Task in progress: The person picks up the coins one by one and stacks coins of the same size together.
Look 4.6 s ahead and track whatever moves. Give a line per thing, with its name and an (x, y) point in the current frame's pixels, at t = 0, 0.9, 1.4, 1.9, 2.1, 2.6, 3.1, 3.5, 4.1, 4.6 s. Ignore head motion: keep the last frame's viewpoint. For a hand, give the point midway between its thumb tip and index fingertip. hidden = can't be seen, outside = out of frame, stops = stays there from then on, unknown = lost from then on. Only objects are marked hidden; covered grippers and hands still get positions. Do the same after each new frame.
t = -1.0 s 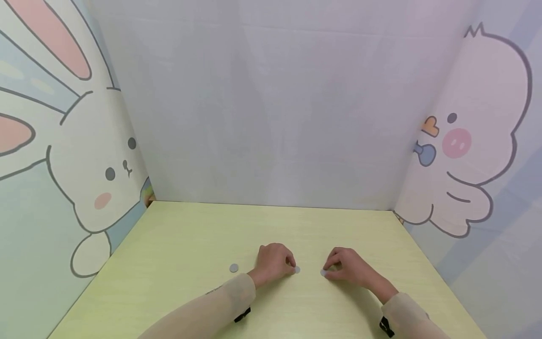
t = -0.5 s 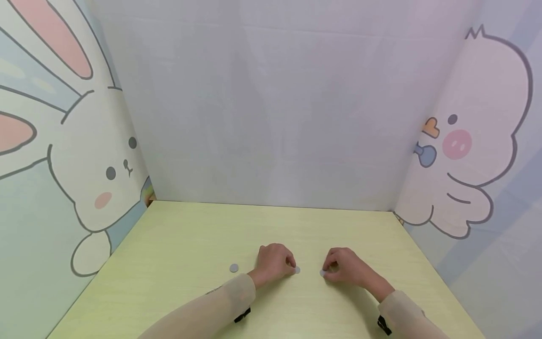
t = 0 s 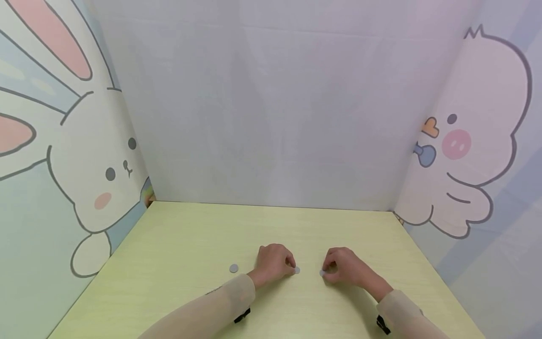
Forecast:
small silver coin: (322, 273) (316, 271) (309, 270) (302, 269) (299, 269) stops
right hand: (325, 278) (319, 276) (311, 274) (305, 273) stops

